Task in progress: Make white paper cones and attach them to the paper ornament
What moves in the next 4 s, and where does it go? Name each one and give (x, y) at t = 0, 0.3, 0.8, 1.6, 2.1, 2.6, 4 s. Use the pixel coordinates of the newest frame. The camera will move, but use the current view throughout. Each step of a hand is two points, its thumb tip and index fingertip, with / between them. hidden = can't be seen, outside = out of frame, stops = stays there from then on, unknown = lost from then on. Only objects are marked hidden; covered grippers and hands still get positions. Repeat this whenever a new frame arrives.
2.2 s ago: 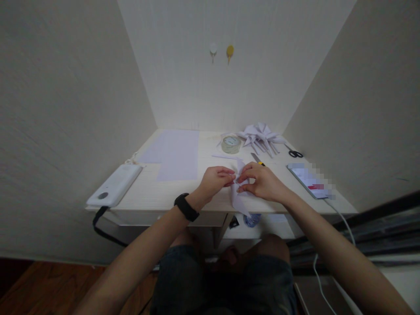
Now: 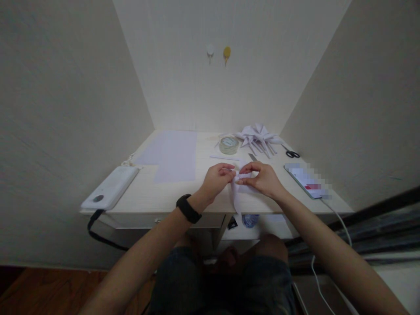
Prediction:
white paper pinwheel: (237, 180) (237, 163) (233, 153) (237, 150) (237, 150) (236, 151) (231, 156)
left hand: (235, 174)/(234, 168) (227, 165)/(219, 162) (238, 161)/(236, 154) (232, 163)/(230, 149) (232, 164)/(230, 149) (232, 164)/(230, 149) (232, 158)/(232, 156)
right hand: (236, 180)/(241, 174) (243, 165)/(247, 159) (238, 151)/(241, 151) (240, 157)/(236, 156) (240, 156)/(239, 154) (239, 156)/(238, 155) (236, 162)/(232, 163)

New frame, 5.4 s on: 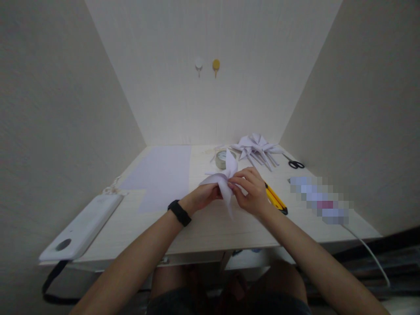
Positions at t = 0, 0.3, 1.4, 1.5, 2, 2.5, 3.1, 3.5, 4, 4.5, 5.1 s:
white paper pinwheel: (226, 179) (227, 177) (247, 189) (248, 191) (263, 150) (250, 153) (246, 169) (246, 168) (245, 168) (241, 166) (239, 167)
rolled white paper stick: hidden hidden (217, 176) (217, 176) (217, 176) (216, 176) (222, 186) (222, 184) (221, 185) (218, 185) (218, 183)
left hand: (227, 182)/(228, 185) (230, 181)/(226, 188) (245, 183)/(242, 188) (246, 182)/(242, 187) (234, 169)/(235, 171) (232, 174)/(235, 176) (236, 171)/(238, 164) (238, 171)/(240, 164) (237, 171)/(237, 164) (234, 169)/(234, 164) (232, 168)/(233, 164)
right hand: (232, 184)/(229, 184) (234, 180)/(230, 183) (250, 191)/(246, 185) (248, 192)/(244, 187) (258, 154)/(262, 147) (250, 158)/(252, 155) (244, 172)/(241, 165) (244, 173)/(241, 165) (242, 173)/(240, 164) (238, 170)/(241, 159) (237, 171)/(240, 161)

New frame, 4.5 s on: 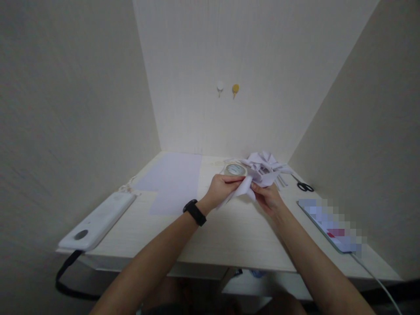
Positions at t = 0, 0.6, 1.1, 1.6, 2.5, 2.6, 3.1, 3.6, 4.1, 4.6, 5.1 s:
white paper pinwheel: (252, 181) (250, 182) (250, 183) (249, 181) (249, 185) (249, 185) (249, 184) (258, 171) (254, 169) (253, 179) (251, 182)
rolled white paper stick: (228, 197) (228, 195) (229, 196) (229, 197) (227, 195) (228, 195) (228, 195) (234, 197) (235, 192) (238, 191) hidden
left hand: (245, 183)/(246, 178) (244, 182)/(244, 178) (243, 184)/(244, 180) (244, 182)/(244, 178) (242, 186)/(243, 183) (242, 186)/(243, 184) (244, 188)/(244, 185) (247, 190)/(251, 186) (245, 186)/(245, 182) stops
right hand: (250, 185)/(252, 174) (248, 186)/(251, 176) (247, 187)/(251, 176) (246, 185)/(249, 176) (245, 189)/(248, 181) (245, 189)/(248, 181) (246, 187)/(250, 184) (256, 178)/(258, 171) (262, 176)/(259, 176) (256, 182)/(252, 183) (251, 186)/(250, 187)

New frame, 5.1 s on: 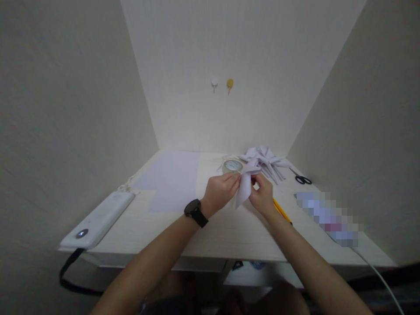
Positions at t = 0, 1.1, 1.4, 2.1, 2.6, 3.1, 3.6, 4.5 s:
white paper pinwheel: (247, 177) (247, 178) (248, 180) (248, 179) (261, 163) (252, 156) (242, 152) (232, 150)
right hand: (247, 180)/(246, 182) (246, 183)/(244, 181) (245, 182)/(244, 181) (246, 183)/(244, 183) (259, 171)/(257, 174) (265, 169)/(261, 165) (250, 172)/(257, 160) (234, 184)/(232, 186)

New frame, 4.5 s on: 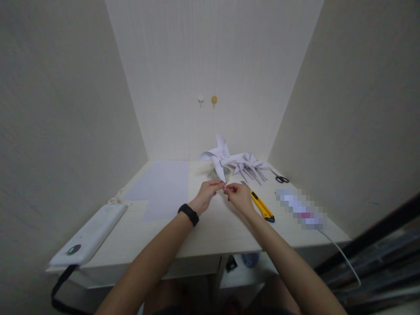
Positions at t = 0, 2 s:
white paper pinwheel: (220, 157) (235, 163)
left hand: (225, 185)/(225, 186) (229, 279)/(244, 269)
right hand: (224, 188)/(222, 190) (237, 176)/(239, 175)

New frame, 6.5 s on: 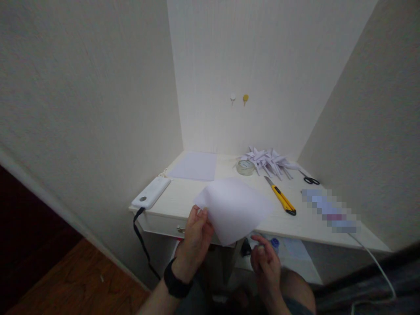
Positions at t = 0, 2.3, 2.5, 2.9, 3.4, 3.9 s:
small white paper sheet: (233, 208) (243, 176) (243, 176) (240, 178) (242, 178) (244, 179)
right hand: (260, 245)/(251, 237) (254, 184)/(252, 183) (255, 183)/(253, 181) (252, 183)/(248, 180) (245, 173)/(243, 174) (249, 172)/(245, 170)

